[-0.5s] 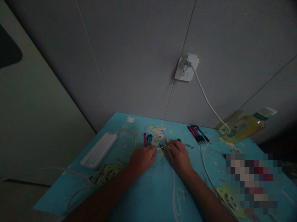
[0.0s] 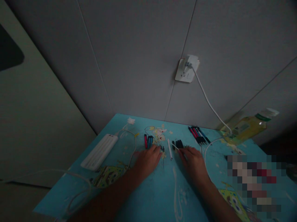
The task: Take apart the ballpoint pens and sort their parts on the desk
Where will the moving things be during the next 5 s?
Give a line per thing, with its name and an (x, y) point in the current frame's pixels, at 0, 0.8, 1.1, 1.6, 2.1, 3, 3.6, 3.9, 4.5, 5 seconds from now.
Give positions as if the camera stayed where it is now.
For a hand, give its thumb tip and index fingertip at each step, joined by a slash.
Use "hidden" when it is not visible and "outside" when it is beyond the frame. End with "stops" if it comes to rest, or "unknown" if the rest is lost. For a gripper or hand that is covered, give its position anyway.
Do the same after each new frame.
white pen refill: (177, 149) hidden hidden hidden hidden (170, 146) stops
red pen barrel: hidden hidden hidden hidden hidden hidden (167, 153) (163, 153) (160, 149) (142, 135)
left hand: (161, 153)/(161, 148) (163, 151)/(163, 150) (164, 152)/(164, 150) (158, 153)/(160, 151) (159, 153)/(162, 151) (159, 154)/(164, 147) (163, 151)/(163, 145) (160, 147)/(158, 144) (156, 144)/(153, 139) (139, 132)/(136, 129)
right hand: (180, 152)/(179, 151) (177, 157)/(176, 159) (176, 156)/(173, 156) (171, 155)/(169, 151) (172, 156)/(169, 154) (171, 152)/(169, 150) (173, 153)/(171, 153) (167, 160)/(163, 158) (165, 161)/(163, 162) (169, 159)/(165, 156)

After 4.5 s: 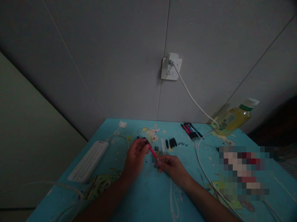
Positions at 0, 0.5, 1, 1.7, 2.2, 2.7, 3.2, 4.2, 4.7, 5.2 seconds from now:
red pen barrel: (152, 150) (133, 138) (131, 138) (137, 143) (138, 144) (139, 144) (136, 145) stops
red pen barrel with black clip: (185, 129) (185, 129) (185, 129) (185, 129) (179, 136) (172, 145) (162, 158) (163, 161) hidden hidden
left hand: (147, 145)/(145, 141) (128, 135)/(126, 132) (133, 138)/(134, 135) (137, 142)/(139, 140) (141, 144)/(143, 141) (142, 144)/(142, 139) (156, 161)/(162, 156) (157, 167)/(160, 162) (157, 164)/(160, 158) (158, 164)/(160, 159)
right hand: (158, 162)/(156, 163) (162, 159)/(159, 157) (164, 158)/(162, 159) (159, 130)/(158, 130) (180, 130)/(178, 128) unknown

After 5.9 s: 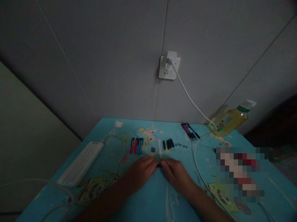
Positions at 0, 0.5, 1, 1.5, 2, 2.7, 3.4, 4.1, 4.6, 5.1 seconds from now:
black pen grip: (159, 165) (162, 164) (164, 166) (163, 166) (163, 156) (167, 162) (167, 160) (166, 163) (166, 165) (165, 166)
white pen refill: hidden hidden hidden hidden hidden (157, 164) (152, 160) (156, 164) (157, 166) (157, 167)
left hand: (156, 168)/(156, 168) (156, 167)/(153, 168) (154, 168)/(153, 169) (155, 167)/(155, 166) (151, 162)/(155, 158) (154, 166)/(151, 168) (157, 161)/(156, 167) (158, 166)/(160, 171) (159, 168)/(162, 170) (159, 170)/(161, 171)
right hand: (163, 163)/(161, 171) (162, 166)/(159, 164) (162, 167)/(162, 166) (162, 167)/(160, 167) (170, 155)/(168, 155) (165, 163)/(161, 163) (165, 164)/(164, 157) (164, 167)/(161, 163) (163, 169)/(160, 164) (163, 170)/(160, 165)

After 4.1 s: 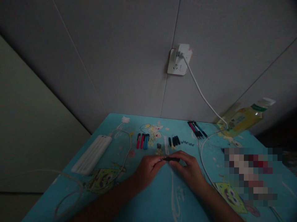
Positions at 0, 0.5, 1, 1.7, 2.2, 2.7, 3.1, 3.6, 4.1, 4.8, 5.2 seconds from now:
black pen grip: (173, 159) (173, 161) (172, 162) (171, 161) (172, 160) (170, 163) (170, 164) (170, 157) (173, 140) stops
left hand: (165, 162)/(167, 166) (166, 164)/(169, 165) (165, 165)/(168, 167) (165, 164)/(166, 167) (164, 163)/(166, 165) (163, 166)/(166, 166) (162, 167)/(165, 168) (160, 161)/(164, 156) (153, 150)/(154, 150) (154, 152)/(154, 154) (154, 152)/(154, 155)
right hand: (170, 163)/(168, 159) (170, 165)/(167, 159) (170, 165)/(167, 160) (169, 165)/(166, 160) (171, 164)/(167, 158) (169, 166)/(165, 161) (170, 168)/(165, 163) (171, 161)/(166, 156) (174, 144)/(172, 138) (174, 147)/(170, 141) (172, 146)/(170, 142)

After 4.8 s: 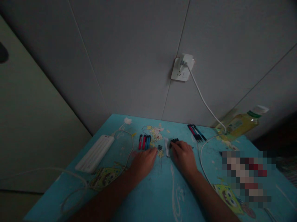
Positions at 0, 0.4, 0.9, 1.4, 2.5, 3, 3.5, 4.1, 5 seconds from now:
white pen refill: hidden hidden (161, 153) (155, 147) (165, 150) (173, 150) (170, 146) stops
left hand: (156, 153)/(155, 155) (156, 153)/(155, 156) (158, 155)/(158, 157) (152, 150)/(152, 151) (157, 153)/(155, 155) (157, 153)/(164, 147) (158, 152)/(163, 148) (161, 158)/(168, 152) (167, 159)/(170, 158)
right hand: (174, 148)/(171, 143) (173, 147)/(171, 144) (167, 156)/(164, 151) (169, 149)/(168, 149) (175, 151)/(174, 150) (176, 154)/(177, 158) (173, 153)/(174, 157) (164, 164)/(160, 159) (177, 153)/(174, 148)

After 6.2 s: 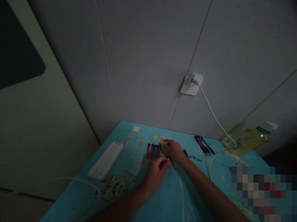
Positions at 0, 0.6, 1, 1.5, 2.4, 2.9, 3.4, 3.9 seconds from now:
red ballpoint pen with black grip: (200, 144) (200, 144) (200, 144) (200, 144) (201, 140) (176, 167) (177, 173) (174, 175)
left hand: (170, 162)/(171, 164) (166, 158)/(167, 158) (168, 160)/(170, 164) (169, 161)/(170, 165) (170, 165)/(172, 166) (168, 166)/(170, 162) (167, 171)/(171, 170) (168, 177)/(171, 175)
right hand: (163, 145)/(162, 143) (167, 150)/(166, 154) (173, 139)/(171, 139) (172, 138)/(168, 135) (205, 146)/(203, 146) (186, 167)/(181, 173) (185, 172)/(183, 184) (183, 176)/(181, 181)

